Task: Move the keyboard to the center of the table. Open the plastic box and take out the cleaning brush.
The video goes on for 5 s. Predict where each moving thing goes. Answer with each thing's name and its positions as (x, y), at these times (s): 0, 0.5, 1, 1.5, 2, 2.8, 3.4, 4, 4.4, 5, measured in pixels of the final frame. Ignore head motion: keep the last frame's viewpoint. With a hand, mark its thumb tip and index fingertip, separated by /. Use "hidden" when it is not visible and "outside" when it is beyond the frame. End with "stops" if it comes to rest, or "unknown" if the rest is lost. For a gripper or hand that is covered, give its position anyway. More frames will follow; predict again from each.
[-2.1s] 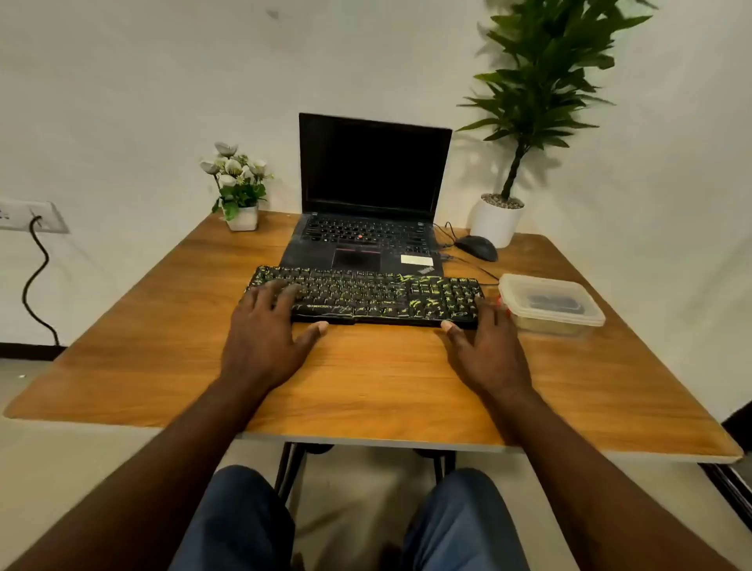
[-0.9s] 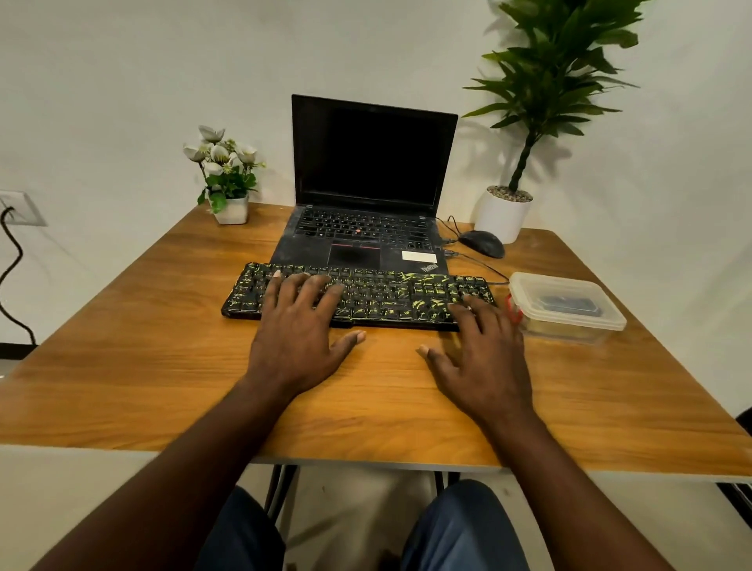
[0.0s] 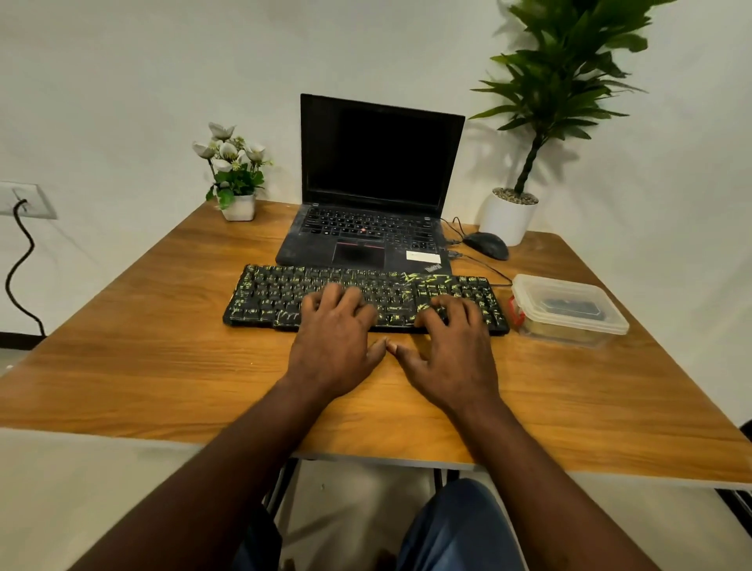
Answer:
black keyboard with yellow-green pattern: (367, 300) (331, 343) (328, 347) (331, 350) (330, 343) stops
clear plastic box: (566, 321) (566, 321) (566, 321) (566, 321) (566, 321) (574, 320) (583, 348) (570, 337) (569, 330) (575, 328)
clear plastic lid: (569, 304) (569, 304) (569, 304) (569, 304) (569, 304) (577, 304) (587, 330) (573, 320) (573, 313) (581, 306)
left hand: (390, 338)/(370, 318) (349, 382)/(349, 366) (352, 388)/(344, 372) (368, 395)/(351, 379) (374, 391)/(361, 377) (566, 325)/(538, 289) (590, 342)/(538, 312) (576, 325)/(515, 298) (582, 326)/(513, 292) (584, 338)/(525, 290)
right hand: (395, 340)/(418, 322) (451, 350)/(478, 335) (445, 364)/(486, 342) (458, 376)/(493, 361) (460, 376)/(493, 359) (605, 334)/(632, 332) (656, 337)/(661, 348) (631, 319)/(616, 325) (624, 313)/(620, 312) (646, 307)/(635, 302)

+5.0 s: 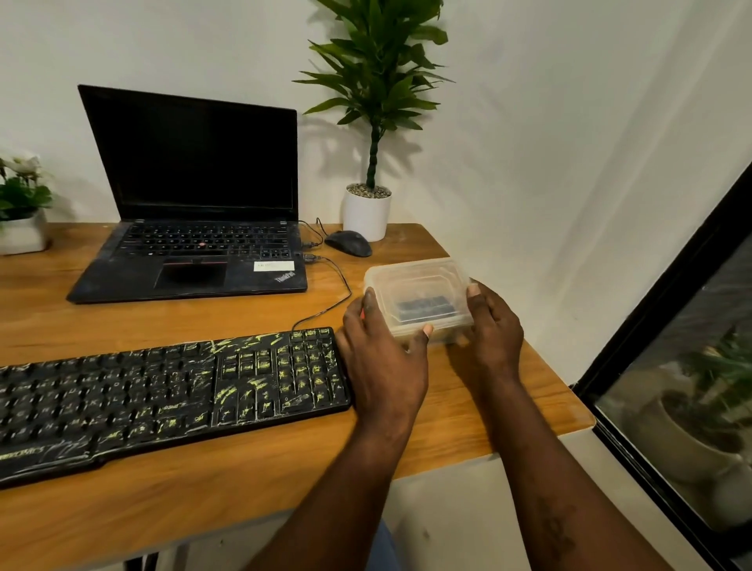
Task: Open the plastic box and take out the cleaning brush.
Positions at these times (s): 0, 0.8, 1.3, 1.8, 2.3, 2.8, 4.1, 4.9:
clear plastic lid: (418, 295) (393, 247) (386, 265) (389, 285) (398, 276) stops
black cleaning brush: hidden (419, 311) (419, 311) (419, 311) (424, 310) (424, 285) (385, 349) (383, 352)
left hand: (425, 326)/(364, 288) (344, 239)/(343, 248) (349, 259)/(341, 265) (353, 272)/(349, 276) (414, 322)/(400, 298) (420, 302)/(403, 269) (377, 382)/(344, 332) (377, 386)/(347, 336)
right hand: (474, 286)/(468, 282) (458, 291)/(454, 284) (435, 306)/(435, 294) (435, 303)/(436, 291) (438, 302)/(440, 289) (461, 293)/(474, 280) (385, 344)/(401, 320) (379, 353)/(397, 322)

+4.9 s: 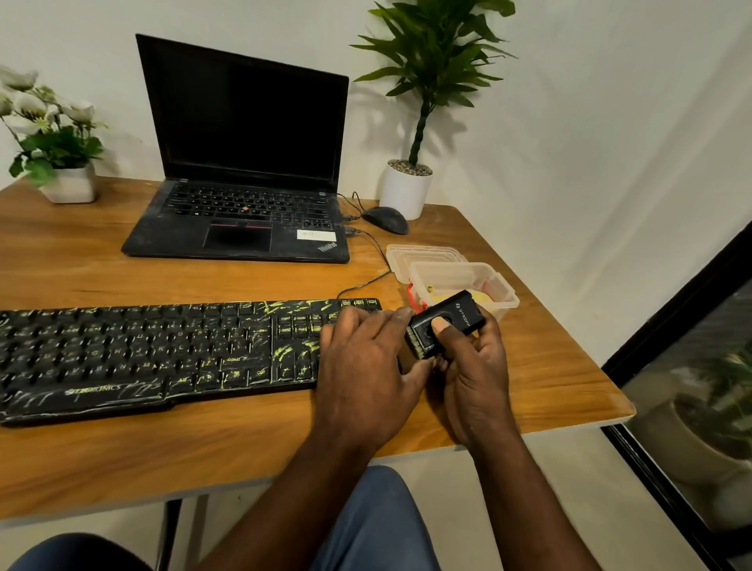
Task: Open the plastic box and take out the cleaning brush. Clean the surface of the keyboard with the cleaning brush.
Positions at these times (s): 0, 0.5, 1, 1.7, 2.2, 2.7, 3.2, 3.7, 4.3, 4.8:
black cleaning brush: (444, 324) (444, 323) (440, 323) (365, 323) (225, 294) (48, 285) outside outside outside outside
left hand: (431, 357)/(401, 307) (429, 351)/(399, 305) (427, 355)/(399, 306) (339, 371)/(316, 309) (4, 315)/outside outside outside outside outside outside
right hand: (438, 325)/(452, 297) (432, 327)/(452, 296) (429, 329)/(449, 295) (347, 332)/(390, 284) (201, 319)/(257, 236) (20, 305)/(69, 214) outside outside outside outside

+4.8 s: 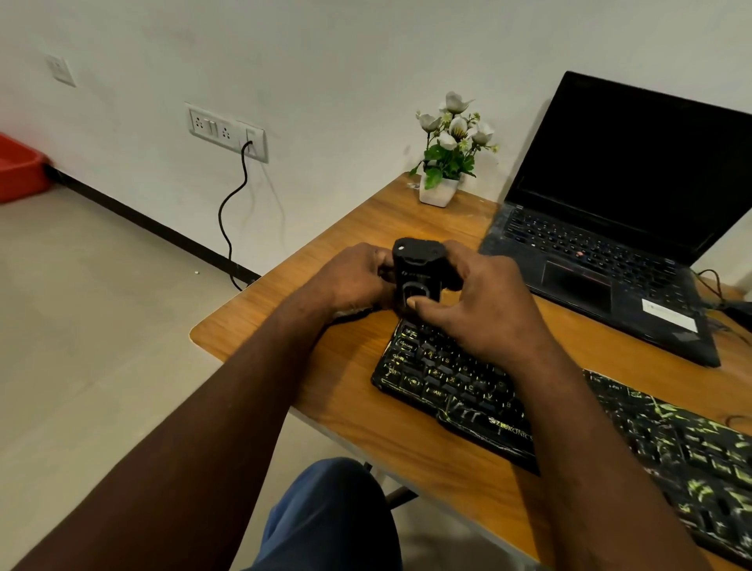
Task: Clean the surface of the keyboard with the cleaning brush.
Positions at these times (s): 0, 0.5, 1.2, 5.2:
black cleaning brush: (418, 276) (394, 281) (419, 265) (400, 287)
left hand: (399, 298)/(412, 286) (388, 221)/(393, 241) (386, 236)/(392, 250) (388, 289)/(385, 292)
right hand: (411, 301)/(421, 245) (362, 305)/(402, 266) (395, 285)/(434, 255) (397, 318)/(404, 268)

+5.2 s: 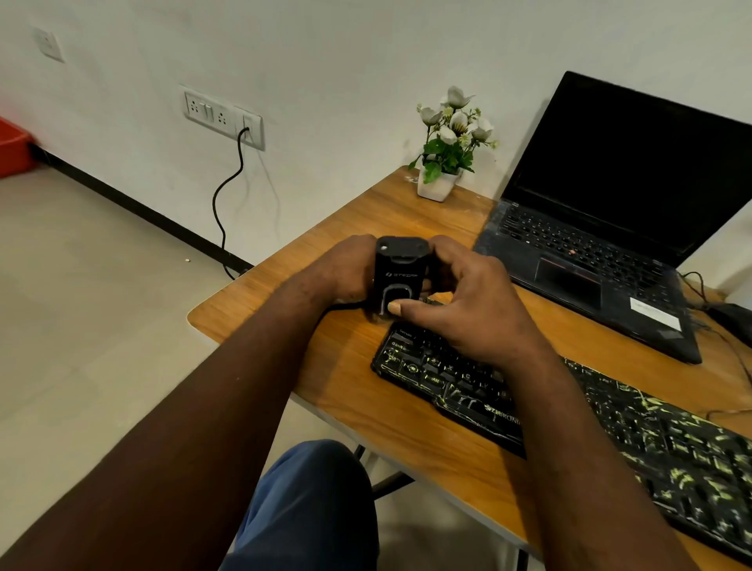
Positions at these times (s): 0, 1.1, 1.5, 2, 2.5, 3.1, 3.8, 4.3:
black keyboard with yellow-green pattern: (564, 412) (564, 412) (574, 423) (579, 417) (583, 425) stops
black cleaning brush: (399, 276) (411, 269) (428, 288) (414, 301) (409, 316) (478, 356) (464, 351) (449, 357)
left hand: (386, 280)/(383, 282) (386, 278)/(394, 278) (401, 312)/(418, 316) (400, 306)/(404, 312) (414, 294)/(427, 299) (413, 286)/(429, 278) stops
right hand: (396, 306)/(404, 257) (405, 299)/(420, 252) (418, 320)/(436, 274) (407, 331)/(425, 288) (394, 348)/(419, 303) (449, 390)/(477, 345) (436, 390)/(466, 341) (424, 388)/(450, 344)

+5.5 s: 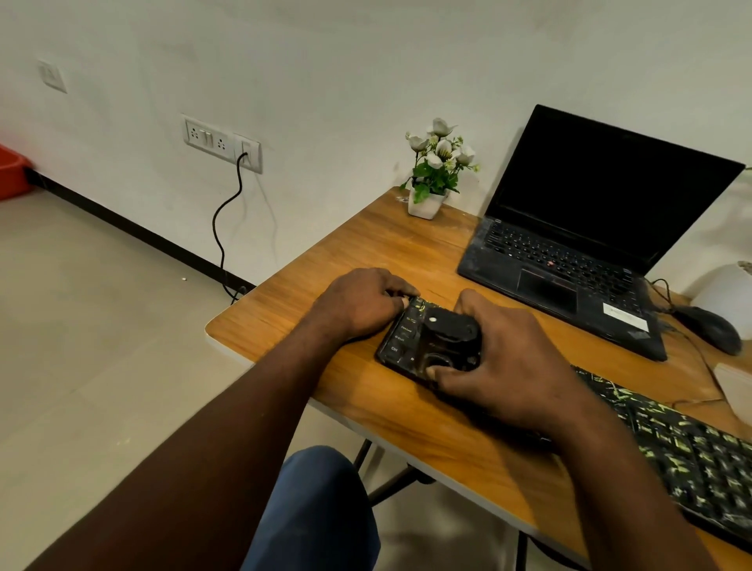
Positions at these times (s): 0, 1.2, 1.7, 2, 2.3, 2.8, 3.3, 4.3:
black cleaning brush: (448, 341) (432, 304) (416, 305) (412, 306) (418, 307) (464, 325) (458, 337) (423, 303)
left hand: (402, 298)/(418, 290) (404, 298)/(415, 300) (392, 297)/(405, 303) (392, 296)/(399, 303) (396, 296)/(405, 304) (407, 295)/(414, 289) stops
right hand: (428, 379)/(449, 333) (414, 332)/(437, 293) (401, 331)/(422, 293) (397, 335)/(419, 300) (403, 334)/(420, 295) (448, 361)/(464, 322) (438, 368)/(457, 330) (404, 331)/(430, 300)

